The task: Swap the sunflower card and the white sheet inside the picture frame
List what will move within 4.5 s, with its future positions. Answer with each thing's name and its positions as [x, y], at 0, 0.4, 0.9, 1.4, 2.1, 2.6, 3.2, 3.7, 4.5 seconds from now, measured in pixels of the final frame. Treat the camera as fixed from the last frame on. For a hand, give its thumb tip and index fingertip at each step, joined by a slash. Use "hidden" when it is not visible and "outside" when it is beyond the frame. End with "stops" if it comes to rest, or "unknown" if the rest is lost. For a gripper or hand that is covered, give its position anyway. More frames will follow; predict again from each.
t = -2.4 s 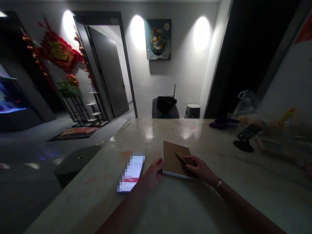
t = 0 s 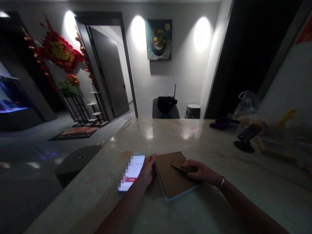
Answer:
brown backing board with stand: [175, 174] [176, 170] [176, 172] [175, 175] [180, 150] [192, 149] [200, 151] stops
left hand: [156, 156]/[157, 154] [159, 158]/[157, 150] [160, 162]/[158, 153] [157, 159]/[157, 157] [156, 162]/[151, 152] [157, 165]/[155, 155] [157, 168]/[155, 160] [157, 165]/[156, 158] [166, 174]/[162, 162]
right hand: [187, 176]/[181, 167] [188, 173]/[182, 164] [188, 175]/[183, 165] [188, 176]/[182, 166] [192, 158]/[187, 153] [195, 154]/[190, 153] [207, 159]/[208, 152] [210, 156]/[209, 150] [185, 169]/[183, 163]

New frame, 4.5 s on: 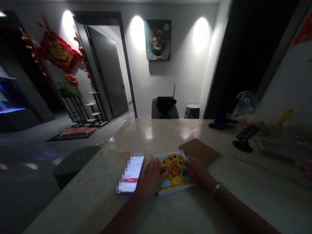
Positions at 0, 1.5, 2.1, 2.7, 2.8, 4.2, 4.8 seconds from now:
sunflower card with white back: [175, 171] [171, 171] [180, 157] [177, 168] [176, 172] stops
left hand: [166, 173]/[162, 162] [165, 168]/[164, 159] [162, 160]/[156, 150] [157, 161]/[158, 151] [157, 158]/[154, 151] [158, 168]/[159, 161] [159, 169]/[158, 162]
right hand: [185, 168]/[182, 162] [178, 178]/[173, 163] [193, 155]/[184, 155] [194, 155]/[189, 151] [190, 158]/[188, 155] [188, 163]/[184, 161] [188, 169]/[185, 163]

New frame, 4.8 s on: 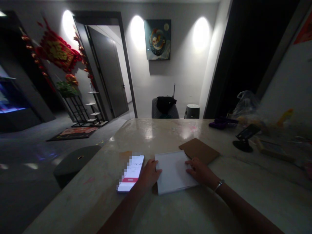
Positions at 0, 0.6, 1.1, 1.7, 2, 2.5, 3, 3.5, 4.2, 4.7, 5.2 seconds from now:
brown backing board with stand: [199, 151] [199, 151] [200, 152] [198, 147] [200, 143] [175, 162] [174, 164] stops
sunflower card with white back: [175, 171] [173, 167] [174, 167] [174, 166] [174, 166] [166, 176] hidden hidden hidden hidden hidden
right hand: [188, 169]/[185, 163] [192, 159]/[188, 157] [210, 153]/[213, 150] [209, 150]/[208, 147] [210, 149]/[208, 145] [184, 176]/[177, 167] [186, 164]/[183, 158] [190, 161]/[189, 155] [189, 159]/[187, 155] stops

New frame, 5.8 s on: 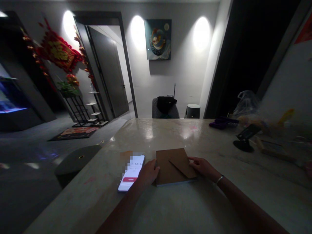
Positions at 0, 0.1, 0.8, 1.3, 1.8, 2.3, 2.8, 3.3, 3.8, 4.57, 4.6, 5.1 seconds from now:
white picture frame: [174, 166] [174, 166] [176, 167] [177, 167] [178, 167] [177, 167] [177, 168] [177, 168] [177, 168] [178, 168] [178, 167] [179, 154]
brown backing board with stand: [174, 165] [174, 165] [176, 166] [177, 167] [178, 166] [177, 166] [177, 167] [177, 168] [177, 168] [178, 167] [178, 166] [181, 153]
left hand: [159, 167]/[159, 161] [159, 167]/[160, 160] [160, 168]/[161, 160] [163, 175]/[162, 161] [166, 179]/[163, 162] [162, 175]/[164, 167] [158, 166]/[162, 160] [158, 161]/[156, 146] [157, 166]/[160, 149] [160, 161]/[157, 168] [160, 161]/[157, 168] [161, 160]/[161, 162]
right hand: [190, 163]/[186, 158] [190, 163]/[186, 158] [192, 164]/[186, 159] [194, 171]/[188, 160] [197, 172]/[187, 160] [194, 171]/[189, 169] [195, 165]/[189, 160] [196, 159]/[195, 145] [194, 162]/[190, 149] [186, 172]/[180, 160] [186, 171]/[181, 159] [188, 161]/[185, 153]

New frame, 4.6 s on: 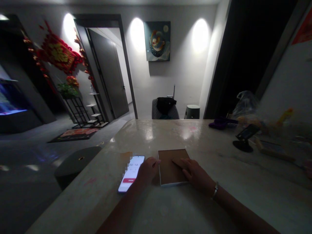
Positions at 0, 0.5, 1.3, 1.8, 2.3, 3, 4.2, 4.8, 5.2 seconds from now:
white picture frame: [177, 167] [178, 154] [175, 166] [175, 168] [177, 171] [175, 171] [174, 155] [180, 158] [176, 161]
brown backing board with stand: [177, 166] [179, 154] hidden hidden hidden hidden [161, 166] [179, 154] [176, 158]
sunflower card with white back: hidden hidden [174, 165] [175, 168] [176, 170] [175, 170] [175, 154] hidden hidden
left hand: [159, 161]/[156, 168] [160, 160]/[161, 163] [160, 164]/[160, 157] [160, 169]/[160, 164] [162, 164]/[159, 169] [158, 157]/[161, 172] [155, 155]/[157, 158] [162, 157]/[167, 160] [160, 160]/[162, 158]
right hand: [185, 171]/[180, 159] [187, 161]/[184, 153] [182, 174]/[176, 171] [193, 165]/[192, 170] [190, 163]/[195, 169] [193, 156]/[191, 170] [180, 171]/[180, 169] [184, 163]/[182, 160] [181, 172]/[179, 171]

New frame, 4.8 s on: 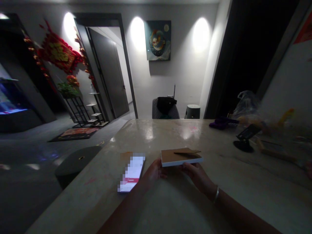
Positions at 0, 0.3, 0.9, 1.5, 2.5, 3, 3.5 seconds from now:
white picture frame: [180, 159] [177, 161] [175, 161] [175, 159] [172, 174] [175, 165] [174, 167]
brown backing board with stand: [180, 155] [177, 158] [175, 160] [175, 158] [172, 172] [175, 163] [174, 165]
right hand: [185, 163]/[183, 161] [182, 173]/[180, 171] [186, 164]/[184, 160] [185, 167]/[181, 159] [184, 175]/[179, 165] [184, 168]/[181, 161] [184, 168]/[180, 162]

